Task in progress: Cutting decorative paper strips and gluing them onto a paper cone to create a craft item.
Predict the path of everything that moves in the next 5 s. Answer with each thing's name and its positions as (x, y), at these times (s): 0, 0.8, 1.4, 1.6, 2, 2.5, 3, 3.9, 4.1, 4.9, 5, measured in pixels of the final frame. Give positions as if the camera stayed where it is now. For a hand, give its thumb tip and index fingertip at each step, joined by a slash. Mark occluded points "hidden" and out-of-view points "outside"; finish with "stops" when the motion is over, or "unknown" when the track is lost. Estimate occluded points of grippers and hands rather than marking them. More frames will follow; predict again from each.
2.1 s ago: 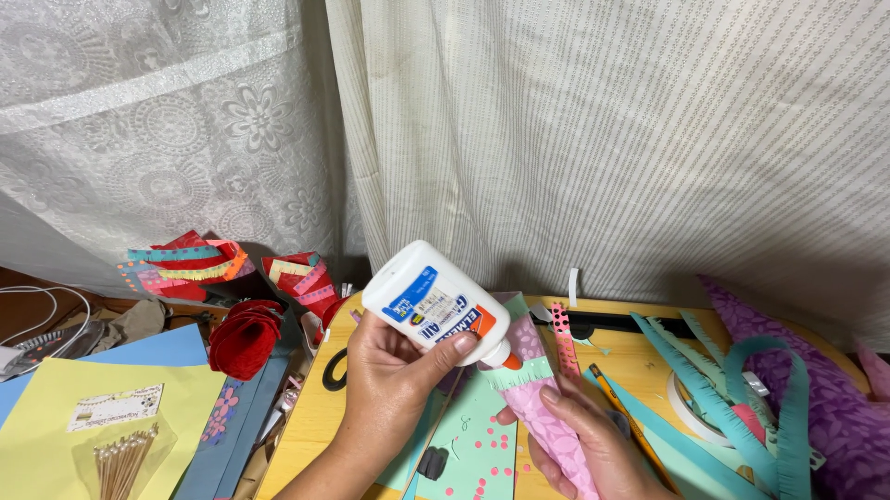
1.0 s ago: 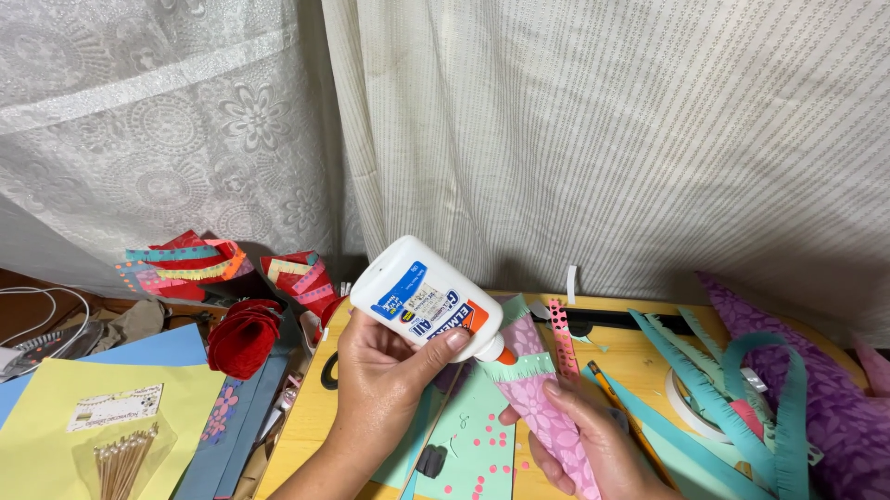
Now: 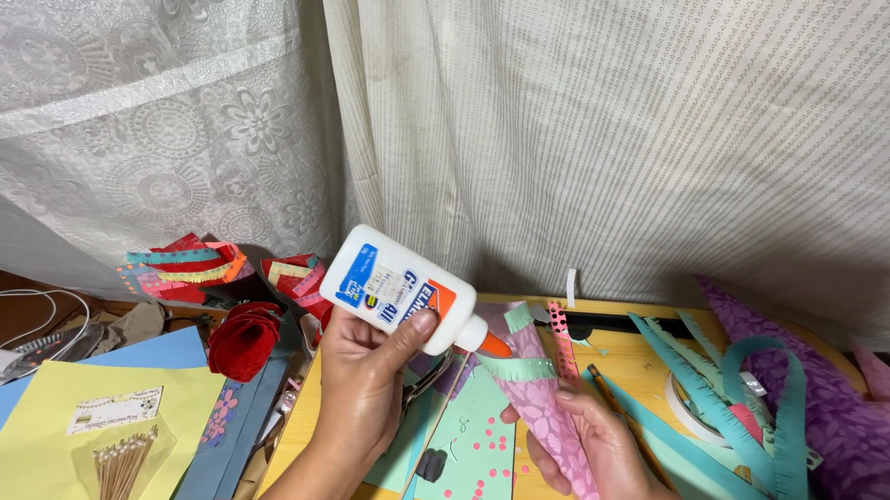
white Elmer's glue bottle with orange tip: (406, 293) (428, 307) (434, 309) (418, 300) (399, 291) (424, 306) (426, 307) (412, 301) (413, 302) (385, 288) (382, 285)
pink floral paper cone with mint fringe: (541, 404) (544, 404) (543, 406) (542, 405) (539, 396) (541, 402) (541, 402) (544, 395) (544, 395) (544, 390) (540, 384)
left hand: (429, 319)/(403, 289) (464, 346)/(428, 316) (470, 351)/(432, 317) (451, 336)/(421, 307) (427, 319)/(393, 287) (461, 347)/(429, 316) (464, 350)/(432, 313) (449, 343)/(409, 310) (452, 342)/(414, 314) (400, 309)/(383, 279) (395, 302)/(378, 279)
right hand: (561, 390)/(504, 419) (527, 412)/(506, 419) (527, 415)/(505, 419) (532, 412)/(508, 415) (541, 408)/(517, 390) (539, 408)/(519, 401) (539, 410)/(517, 397) (558, 400)/(527, 440) (557, 401)/(527, 442) (555, 411)/(530, 360) (551, 413)/(518, 400)

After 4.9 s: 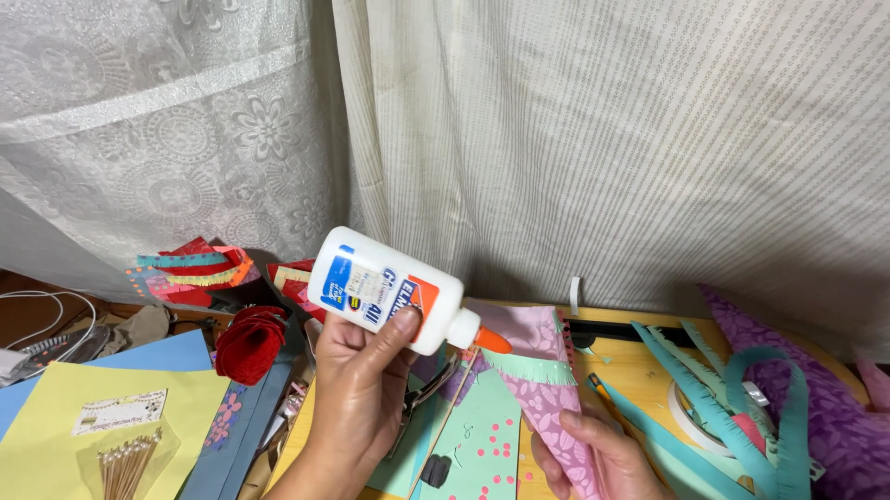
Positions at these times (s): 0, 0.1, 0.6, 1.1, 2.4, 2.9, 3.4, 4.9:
white Elmer's glue bottle with orange tip: (395, 293) (392, 291) (416, 305) (425, 307) (408, 297) (418, 305) (421, 308) (413, 305)
left hand: (410, 315)/(393, 285) (405, 307)/(388, 285) (452, 345)/(417, 316) (463, 346)/(427, 320) (442, 332)/(405, 302) (459, 343)/(419, 319) (461, 347)/(422, 314) (456, 343)/(415, 314)
right hand: (560, 418)/(535, 368) (557, 420)/(524, 406) (544, 423)/(514, 388) (545, 424)/(521, 423) (560, 413)/(523, 436) (557, 417)/(522, 439) (558, 418)/(522, 438) (561, 417)/(533, 423)

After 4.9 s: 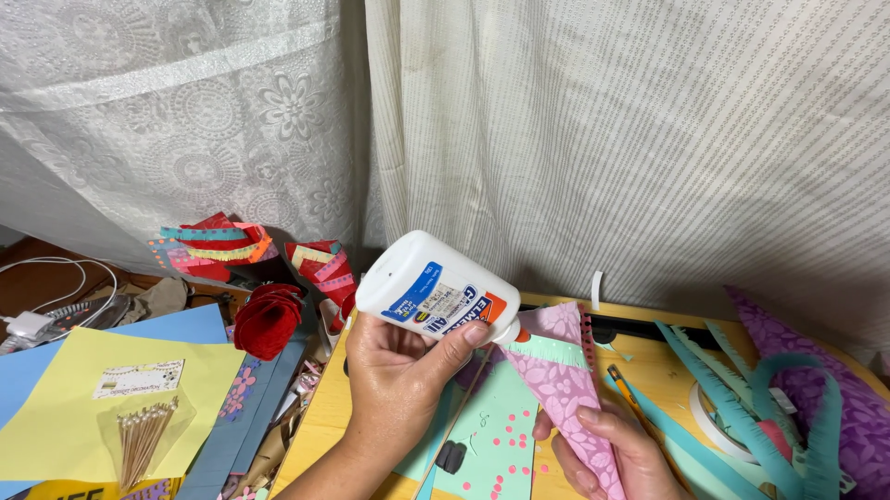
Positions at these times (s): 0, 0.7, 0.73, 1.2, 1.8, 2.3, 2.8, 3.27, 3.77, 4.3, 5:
white Elmer's glue bottle with orange tip: (438, 290) (403, 272) (405, 273) (426, 288) (431, 291) (392, 267) (434, 292) (436, 291) (415, 279) stops
left hand: (481, 331)/(440, 299) (424, 295)/(391, 265) (430, 299)/(394, 267) (470, 329)/(436, 300) (479, 334)/(449, 307) (406, 279)/(388, 258) (478, 336)/(437, 284) (482, 334)/(440, 283) (455, 314)/(417, 283) (455, 311)/(412, 283) (460, 319)/(420, 291)
right hand: (580, 411)/(550, 416) (597, 413)/(554, 434) (596, 412)/(555, 432) (592, 411)/(558, 417) (593, 413)/(559, 431) (594, 412)/(549, 406) (588, 411)/(556, 430) (589, 412)/(552, 446) (591, 412)/(543, 412) (596, 414)/(528, 392) (595, 415)/(529, 393)

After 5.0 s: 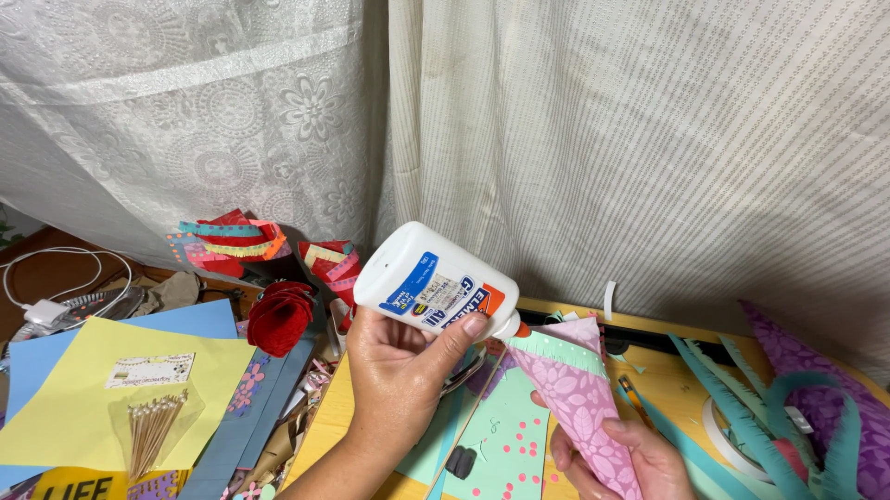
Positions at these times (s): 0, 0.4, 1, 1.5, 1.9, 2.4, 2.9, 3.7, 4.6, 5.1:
white Elmer's glue bottle with orange tip: (438, 283) (406, 269) (425, 274) (426, 277) (410, 271) (414, 272) (419, 276) (394, 263) (417, 280) (454, 302)
pink floral paper cone with mint fringe: (578, 397) (578, 396) (579, 393) (579, 394) (581, 391) (580, 382) stops
left hand: (478, 323)/(439, 293) (433, 292)/(394, 258) (463, 308)/(421, 275) (466, 308)/(421, 278) (436, 293)/(400, 262) (452, 300)/(414, 277) (460, 308)/(417, 284) (426, 288)/(386, 254) (414, 277)/(435, 267) (450, 310)/(468, 291)
right hand: (606, 425)/(540, 400) (608, 422)/(540, 398) (614, 420)/(543, 398) (615, 420)/(543, 399) (617, 418)/(546, 403) (622, 420)/(547, 409) stops

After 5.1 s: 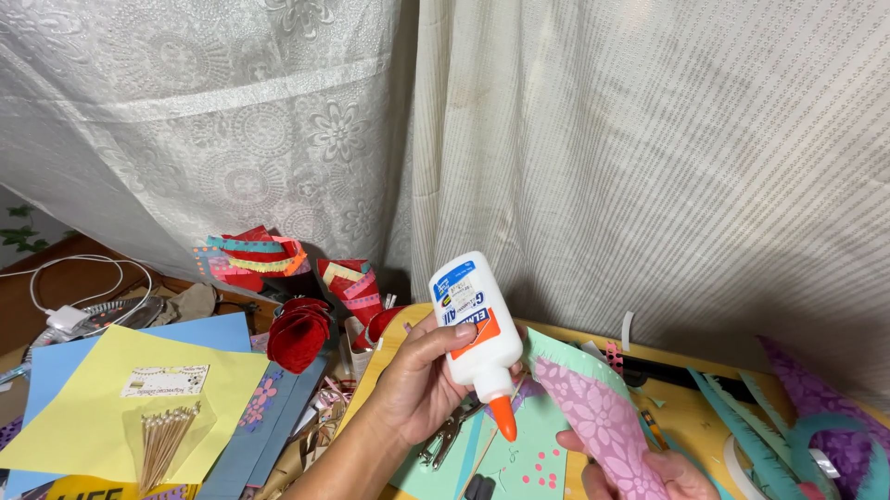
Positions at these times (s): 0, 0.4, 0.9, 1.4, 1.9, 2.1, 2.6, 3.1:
white Elmer's glue bottle with orange tip: (478, 326) (476, 325) (488, 340) (481, 334) (480, 337) (473, 331) (484, 344) (421, 286)
left hand: (475, 334)/(491, 316) (470, 332)/(488, 309) (488, 345)/(501, 327) (480, 340)/(502, 324) (479, 343)/(496, 323) (473, 337)/(490, 319) (482, 352)/(503, 332) (438, 300)/(441, 282)

